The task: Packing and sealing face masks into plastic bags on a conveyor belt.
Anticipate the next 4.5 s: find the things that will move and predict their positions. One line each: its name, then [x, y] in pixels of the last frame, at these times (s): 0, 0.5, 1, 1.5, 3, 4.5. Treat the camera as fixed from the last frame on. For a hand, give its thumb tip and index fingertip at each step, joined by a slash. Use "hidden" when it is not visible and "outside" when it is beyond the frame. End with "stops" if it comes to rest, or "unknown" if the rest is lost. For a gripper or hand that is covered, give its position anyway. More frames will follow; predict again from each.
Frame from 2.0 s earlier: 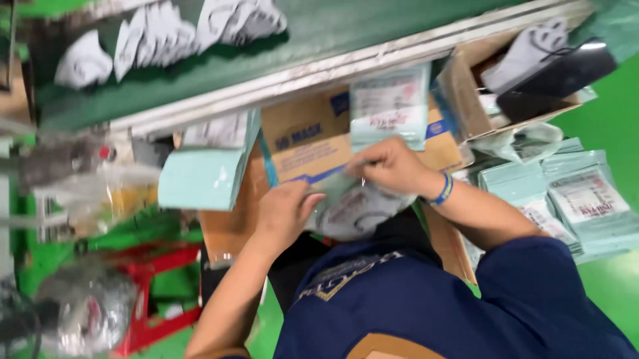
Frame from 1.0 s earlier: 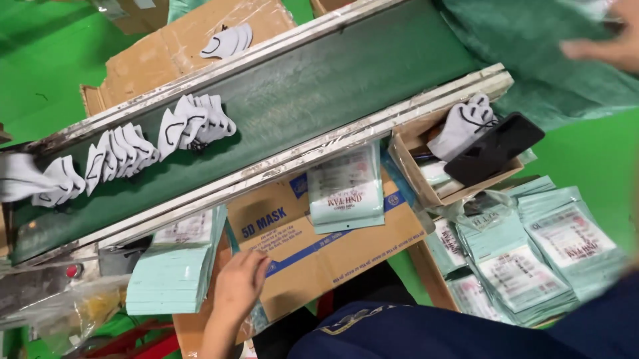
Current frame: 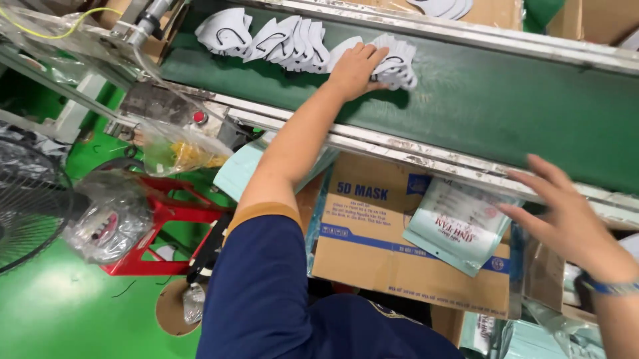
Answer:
bunch of grey face masks: [384, 62] [424, 165] [366, 238] [370, 240] [413, 285] [377, 310]
teal printed plastic bag: [459, 223] [459, 223] [459, 223] [459, 223] [456, 215] [380, 301]
left hand: [380, 86]/[385, 53] [410, 185]/[400, 149] [360, 242]/[365, 205] [363, 251]/[368, 214] [408, 279]/[417, 261] [395, 298]/[407, 279]
right hand: [509, 210]/[514, 173] [401, 197]/[411, 177] [369, 246]/[377, 221] [380, 255]/[388, 222] [457, 221]/[461, 219] [381, 283]/[392, 250]

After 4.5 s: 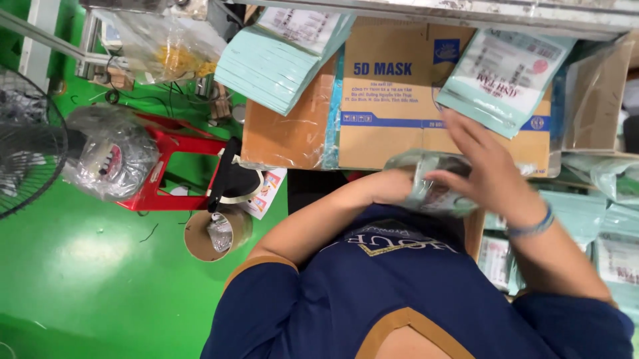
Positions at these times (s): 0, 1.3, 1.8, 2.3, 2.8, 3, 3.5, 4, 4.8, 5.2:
teal printed plastic bag: [437, 184] outside hidden hidden hidden hidden hidden hidden hidden hidden
bunch of grey face masks: outside outside outside [444, 87] [406, 124] [408, 124] [376, 173] [425, 174] [421, 150] [437, 112]
teal printed plastic bag: [504, 78] [504, 78] [504, 78] [504, 78] [504, 78] [504, 78] [504, 78] [490, 77] [460, 89] [491, 117]
left hand: [438, 191]/[449, 170] outside outside [416, 127]/[418, 54] [399, 152]/[395, 98] [400, 149]/[401, 103] [363, 154]/[367, 138] [417, 173]/[429, 146] [403, 147]/[415, 133] [425, 121]/[427, 112]
right hand: [427, 174]/[440, 132] outside [454, 60]/outside [430, 119]/[446, 97] [400, 156]/[411, 112] [423, 134]/[419, 111] [479, 124]/[488, 97] [453, 129]/[456, 114] [456, 117]/[449, 113] [426, 135]/[434, 96]

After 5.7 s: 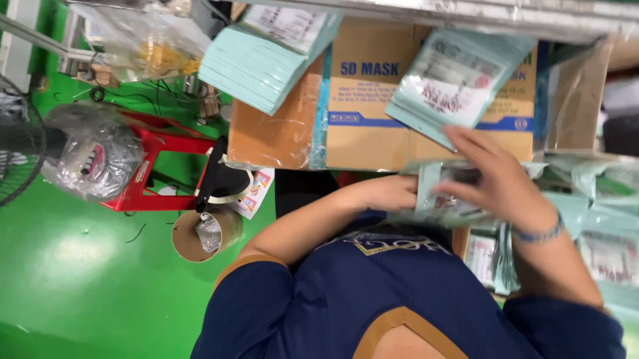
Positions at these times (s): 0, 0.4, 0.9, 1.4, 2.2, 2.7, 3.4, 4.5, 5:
bunch of grey face masks: [454, 194] [434, 187] [448, 188] [450, 184] [431, 195] hidden hidden hidden hidden
teal printed plastic bag: [464, 189] [442, 178] [461, 181] [469, 181] [473, 191] hidden hidden hidden hidden
bunch of grey face masks: outside outside outside outside outside outside outside [384, 119] [396, 135]
left hand: [437, 196]/[452, 178] [423, 165]/[421, 138] [421, 167]/[417, 161] [422, 163]/[406, 155] [407, 165]/[398, 156] [387, 22]/outside outside [367, 136]/[367, 91] [379, 150]/[379, 112]
right hand: [437, 190]/[437, 153] [445, 162]/[442, 155] [472, 165]/[471, 159] [490, 154]/[490, 153] [472, 158]/[469, 154] unknown

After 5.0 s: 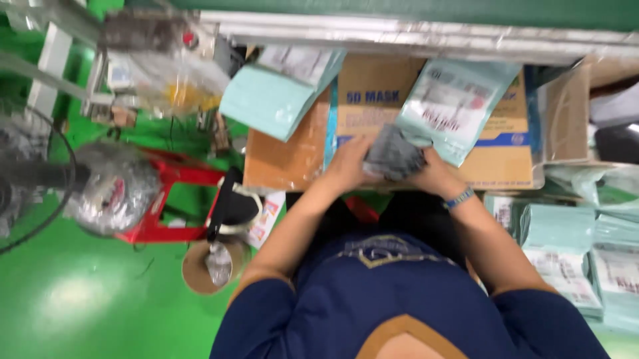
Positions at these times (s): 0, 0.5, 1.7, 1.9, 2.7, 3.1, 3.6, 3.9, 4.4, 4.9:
bunch of grey face masks: [395, 154] [396, 167] [421, 192] [424, 193] [421, 127] [415, 123] [435, 123] [434, 212] [424, 188] [424, 198]
teal printed plastic bag: [455, 108] [455, 108] [450, 100] [447, 100] [489, 117] [477, 109] [454, 112] [429, 207] [424, 178] [423, 190]
left hand: [381, 168]/[379, 134] [372, 179]/[375, 153] [421, 196]/[425, 175] [422, 197]/[426, 177] [405, 135]/[401, 127] [416, 123]/[416, 126] [407, 138]/[418, 131] [433, 205]/[442, 193] [416, 163]/[411, 136] [402, 176]/[389, 171]
right hand: [393, 174]/[397, 142] [413, 179]/[411, 154] [435, 133]/[435, 119] [433, 130]/[430, 113] [432, 129]/[432, 107] [423, 135]/[430, 106] [417, 152]/[419, 124] [424, 195]/[428, 154] [430, 161]/[427, 160] [444, 170]/[442, 167]

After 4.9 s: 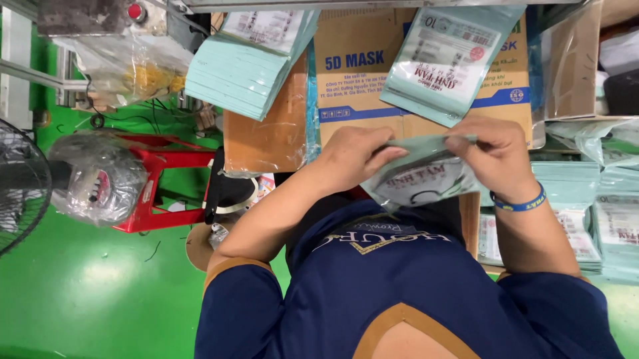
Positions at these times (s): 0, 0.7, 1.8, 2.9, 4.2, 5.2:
bunch of grey face masks: hidden outside [402, 92] [397, 124] [398, 109] [459, 219]
teal printed plastic bag: [449, 62] [449, 62] [449, 62] [449, 62] [443, 58] [475, 214]
left hand: [400, 155]/[386, 150] [375, 42]/outside [389, 121]/[383, 47] [376, 157]/[376, 117] [378, 112]/[388, 91] [410, 196]/[409, 189]

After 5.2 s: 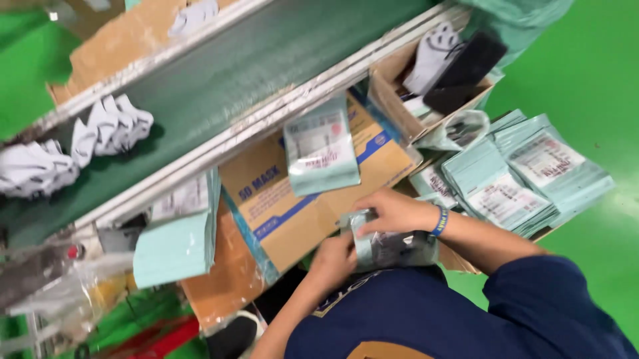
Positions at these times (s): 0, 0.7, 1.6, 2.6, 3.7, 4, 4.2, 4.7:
bunch of grey face masks: [397, 246] [367, 226] hidden hidden hidden hidden hidden hidden
teal printed plastic bag: [391, 240] [366, 224] [374, 66] hidden hidden hidden hidden hidden
bunch of grey face masks: [112, 128] [112, 128] [112, 128] [267, 188] [290, 242] [296, 226] [286, 225] [324, 228]
left hand: [363, 247]/[362, 242] [337, 222]/[333, 219] [238, 122]/[198, 85] [307, 206]/[271, 155] [316, 238]/[294, 210] [312, 239]/[289, 212] [309, 239]/[296, 215] [342, 218]/[328, 179]
right hand: [362, 235]/[355, 221] [363, 208]/[357, 201] [380, 58]/[380, 33] [315, 168]/[318, 162] [322, 224]/[310, 209] [335, 224]/[318, 219] [322, 247]/[307, 213] [334, 172]/[336, 168]

